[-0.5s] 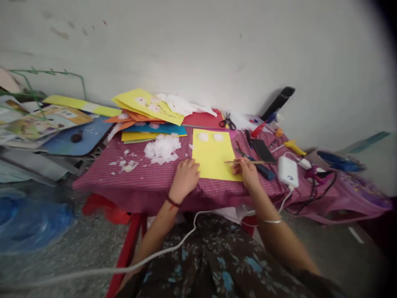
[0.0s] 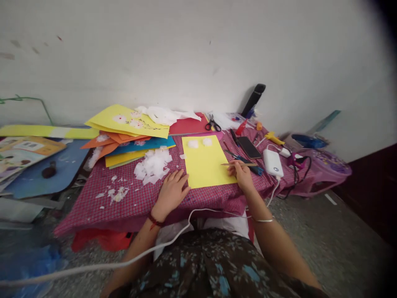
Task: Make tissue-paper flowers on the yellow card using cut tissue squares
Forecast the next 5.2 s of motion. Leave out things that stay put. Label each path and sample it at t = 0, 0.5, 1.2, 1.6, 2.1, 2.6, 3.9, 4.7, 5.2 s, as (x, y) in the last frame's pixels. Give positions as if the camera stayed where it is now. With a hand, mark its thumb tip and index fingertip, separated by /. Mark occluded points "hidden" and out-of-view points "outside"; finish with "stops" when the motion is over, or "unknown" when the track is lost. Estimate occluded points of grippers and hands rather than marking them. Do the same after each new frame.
wooden pencil: (239, 165) (229, 149) (217, 143) (215, 144) (215, 144) (213, 145) (211, 145) (209, 146) (207, 148)
small white tissue square: (182, 156) (184, 158) (201, 156) (198, 153) (199, 154) (199, 154) (197, 151) (195, 151) (196, 148)
left hand: (188, 188)/(188, 177) (182, 164)/(184, 163) (197, 154)/(196, 157) (193, 151)/(192, 154) (196, 155)/(195, 153) (196, 155)/(195, 151) (194, 151)/(193, 152) (195, 153)/(192, 149) (194, 152)/(192, 149)
right hand: (234, 162)/(230, 164) (225, 147)/(220, 153) (214, 137)/(209, 143) (210, 141)/(208, 146) (210, 142)/(208, 146) (207, 144)/(207, 147) (207, 145)/(206, 147) (205, 146)/(202, 147) (204, 147)/(199, 147)

